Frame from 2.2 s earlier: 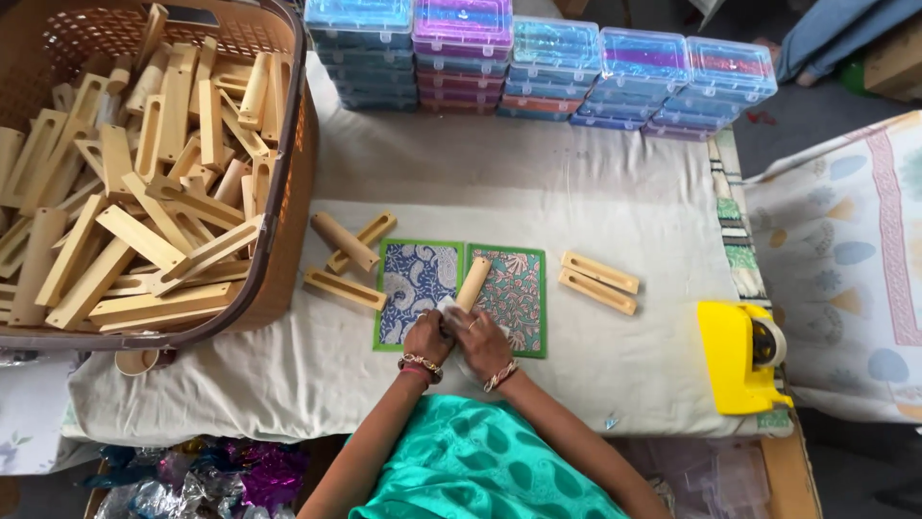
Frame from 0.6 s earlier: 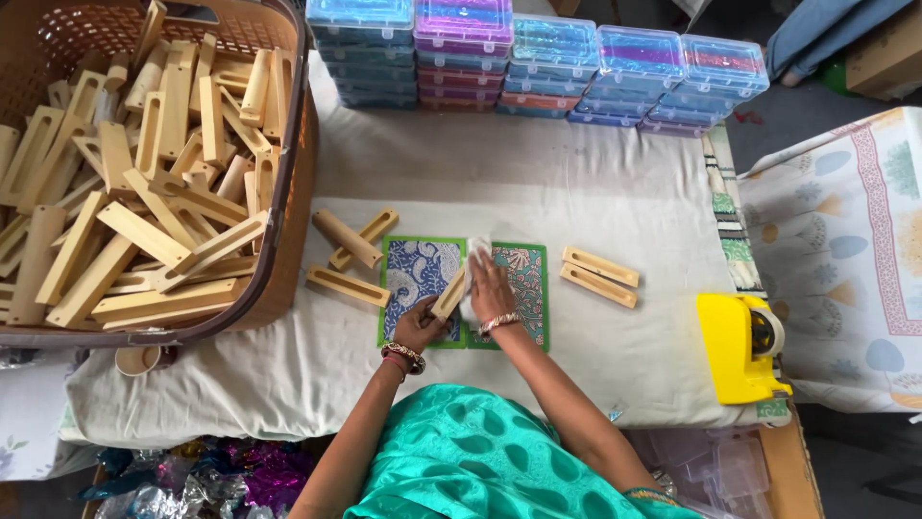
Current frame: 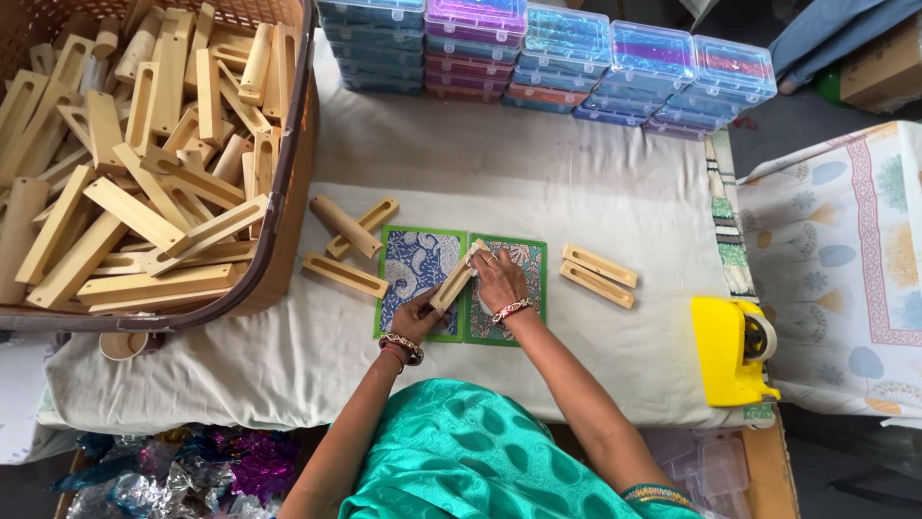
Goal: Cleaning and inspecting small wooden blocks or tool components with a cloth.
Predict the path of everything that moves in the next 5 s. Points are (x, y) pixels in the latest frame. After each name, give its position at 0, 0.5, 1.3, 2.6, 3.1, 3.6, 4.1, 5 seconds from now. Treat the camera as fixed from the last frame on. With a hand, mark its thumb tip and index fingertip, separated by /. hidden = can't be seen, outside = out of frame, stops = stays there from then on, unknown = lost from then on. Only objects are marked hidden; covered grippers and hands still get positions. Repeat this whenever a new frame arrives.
white cloth: (478, 252) (462, 297) (452, 315) (446, 283) (466, 289) (481, 275) (515, 273) (459, 280)
slotted wooden block: (457, 280) (464, 278) (464, 276) (466, 273) (459, 274) (463, 277) (466, 284) (472, 291)
left hand: (442, 311)/(441, 286) (444, 311)/(442, 288) (441, 310)/(440, 289) (430, 299)/(439, 295) (428, 297)/(436, 289) (454, 309)/(446, 287) (439, 300)/(445, 309) (458, 324)/(460, 321)
right hand: (489, 270)/(474, 264) (475, 299)/(463, 289) (466, 313)/(451, 303) (456, 312)/(442, 296) (479, 312)/(466, 287) (490, 271)/(484, 252) (509, 301)/(507, 280) (465, 313)/(459, 299)

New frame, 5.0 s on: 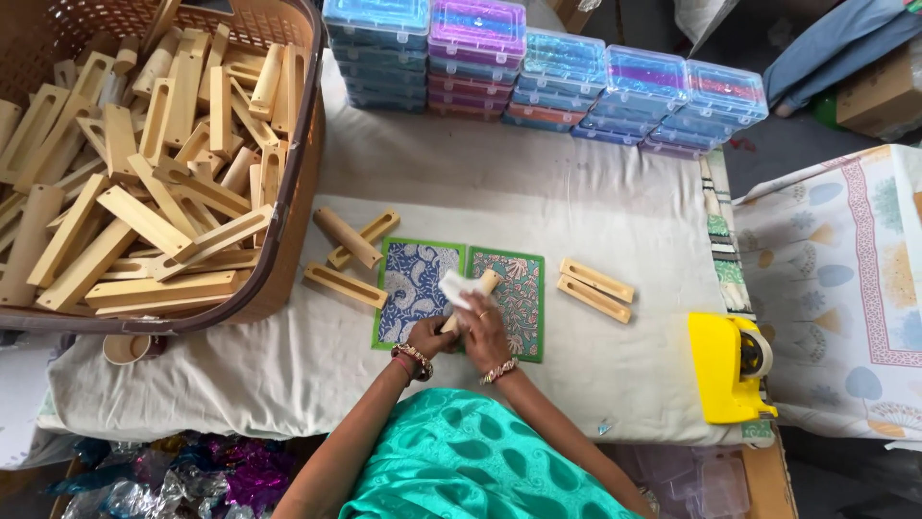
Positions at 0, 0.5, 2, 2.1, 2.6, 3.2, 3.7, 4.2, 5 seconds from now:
white cloth: (458, 288) (499, 249) (481, 264) (488, 269) (500, 288) (489, 276) (482, 284) (500, 268) (583, 349)
slotted wooden block: (471, 300) (486, 286) (451, 296) (454, 295) (463, 294) (468, 295) (477, 298) (469, 297) (566, 320)
left hand: (457, 332)/(459, 329) (474, 322)/(478, 312) (428, 305)/(432, 303) (430, 306)/(431, 300) (438, 308)/(438, 296) (447, 313)/(440, 292) (462, 327)/(453, 294) (455, 327)/(446, 304) (384, 262)/(363, 257)
right hand: (464, 321)/(458, 307) (515, 241)/(517, 236) (479, 293)/(475, 268) (486, 290)/(486, 262) (498, 290)/(506, 278) (492, 309)/(485, 286) (486, 320)/(483, 295) (507, 299)/(498, 275) (570, 335)/(583, 323)

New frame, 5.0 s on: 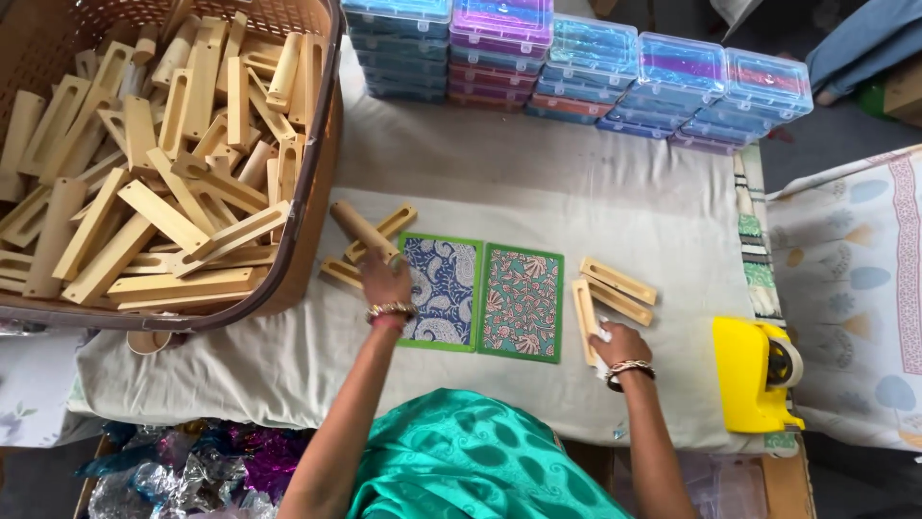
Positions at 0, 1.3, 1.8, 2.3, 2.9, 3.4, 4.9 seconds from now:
white cloth: (601, 350) (481, 247) (464, 283) (475, 268) (477, 233) (495, 265) (526, 318)
slotted wooden block: (585, 320) (606, 314) stops
slotted wooden block: (364, 232) (479, 287) (482, 271) (478, 275) (468, 276) (473, 286) (476, 283)
left hand: (402, 257)/(381, 251) (474, 313)/(474, 307) (473, 313)/(469, 306) (468, 310)/(467, 302) (451, 300)/(459, 302) (459, 302)/(461, 308) (450, 290)/(464, 308)
right hand: (588, 335)/(602, 323) (485, 252)/(476, 238) (476, 304)/(464, 290) (478, 295)/(472, 272) (482, 253)/(473, 236) (493, 254)/(496, 239) (481, 300)/(472, 286)

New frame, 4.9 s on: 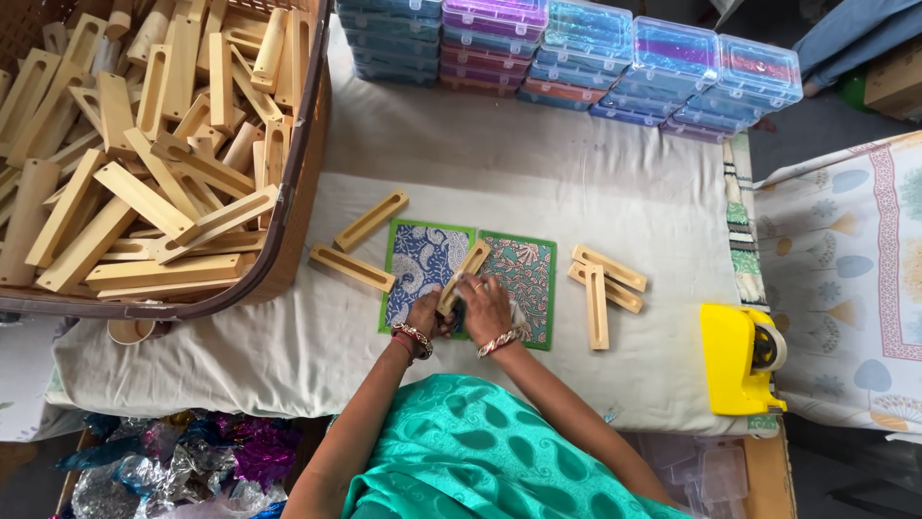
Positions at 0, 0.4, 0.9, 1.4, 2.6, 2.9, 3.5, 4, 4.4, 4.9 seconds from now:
white cloth: (514, 313) (433, 292) (483, 241) (491, 254) (440, 315) (479, 337) (481, 245) (483, 274) (440, 298) (490, 311)
slotted wooden block: (464, 277) (464, 274) (463, 279) (465, 276) (468, 284) (464, 285) (461, 291) (460, 300) (464, 287) (475, 300)
left hand: (437, 284)/(452, 302) (417, 280)/(446, 289) (438, 289)/(454, 300) (439, 289)/(456, 295) (427, 286)/(458, 287) (442, 293)/(453, 292) (444, 304)/(455, 295) (452, 291)/(459, 316) (416, 285)/(442, 301) (461, 302)/(470, 320)
right hand: (469, 294)/(460, 281) (450, 323)/(438, 297) (485, 264)/(484, 240) (497, 261)/(491, 240) (454, 346)/(434, 326) (487, 337)/(473, 328) (484, 274)/(476, 246) (478, 272)/(481, 247) (446, 326)/(434, 301) (501, 256)/(494, 258)

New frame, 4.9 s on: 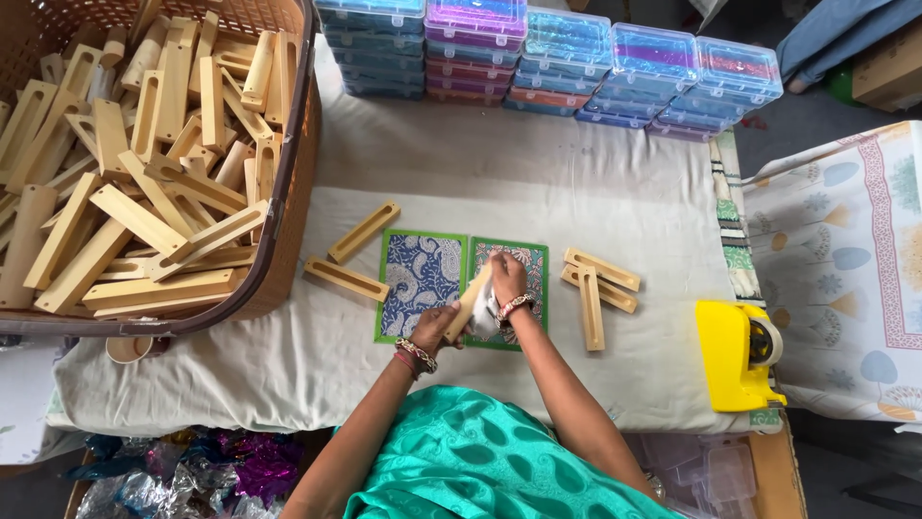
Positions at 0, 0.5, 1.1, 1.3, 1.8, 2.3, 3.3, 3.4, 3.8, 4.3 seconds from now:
white cloth: (486, 310) (462, 306) (452, 295) (450, 318) (460, 293) (479, 276) (610, 323) (607, 320) (578, 335) (539, 302)
slotted wooden block: (470, 300) (454, 277) (457, 272) (445, 281) (460, 277) (465, 302) (611, 272) (609, 273) (612, 289) (612, 289)
slotted wooden block: (347, 278) (347, 278) (347, 278) (347, 278) (347, 278) (347, 278) (347, 278) (347, 278) (352, 273) (440, 288)
left hand: (455, 302)/(466, 320) (439, 284)/(452, 291) (430, 279)/(470, 293) (435, 282)/(458, 285) (428, 283)/(460, 284) (449, 296)/(465, 319) (401, 286)/(403, 286) (367, 279)/(367, 276) (322, 278)/(329, 249) (423, 308)/(416, 286)
right hand: (493, 255)/(487, 258) (462, 308)/(466, 284) (455, 312)/(444, 298) (460, 327)/(449, 322) (461, 290)/(473, 260) (476, 238)/(476, 243) (609, 300)/(624, 293) (612, 300)/(625, 290) (578, 306)/(590, 297) (541, 322)/(536, 303)

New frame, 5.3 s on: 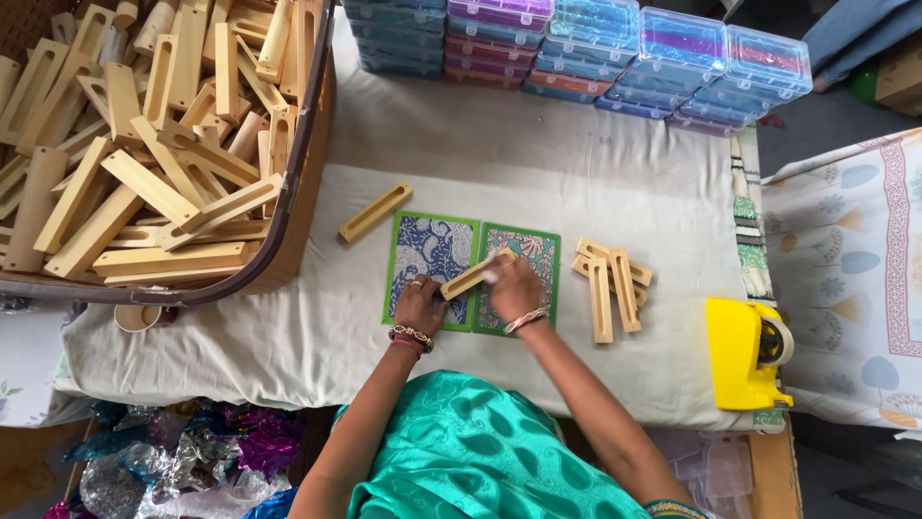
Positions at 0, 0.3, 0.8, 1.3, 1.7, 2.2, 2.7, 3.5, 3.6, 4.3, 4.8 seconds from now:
white cloth: (497, 268) (477, 258) (504, 245) (499, 254) (482, 265) (495, 242) (468, 258) (483, 239) (492, 245) (439, 294) (483, 242)
left hand: (446, 304)/(440, 285) (448, 304)/(442, 286) (447, 306)/(442, 287) (455, 291)/(449, 296) (471, 304)/(461, 292) (458, 307)/(448, 296) (447, 290)/(444, 289) (438, 290)/(446, 287) (438, 289)/(445, 293) (437, 293)/(443, 298) (447, 280)/(451, 303)
right hand: (499, 278)/(494, 265) (487, 278)/(486, 251) (519, 271)/(512, 243) (508, 276)/(503, 250) (495, 293)/(484, 264) (506, 266)/(494, 239) (481, 286)/(468, 256) (491, 262)/(486, 230) (496, 259)/(494, 233) (465, 316)/(443, 289) (491, 265)/(489, 231)

